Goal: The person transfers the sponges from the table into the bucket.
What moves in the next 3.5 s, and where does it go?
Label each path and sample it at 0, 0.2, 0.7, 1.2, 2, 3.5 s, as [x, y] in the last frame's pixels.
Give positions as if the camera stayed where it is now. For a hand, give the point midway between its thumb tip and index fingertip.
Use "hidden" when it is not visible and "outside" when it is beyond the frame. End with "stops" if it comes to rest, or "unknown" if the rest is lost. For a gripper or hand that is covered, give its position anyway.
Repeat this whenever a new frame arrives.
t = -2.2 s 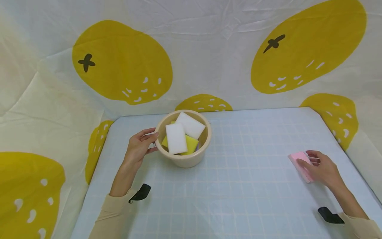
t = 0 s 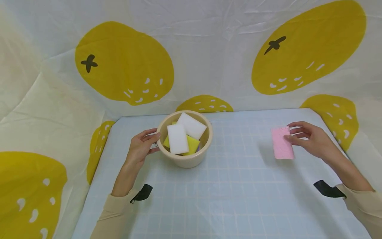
pink sponge: [282, 143] [278, 139] [266, 128] [250, 120] [219, 116] [195, 131]
right hand: [288, 132] [284, 128] [272, 117] [256, 108] [223, 104] [198, 122]

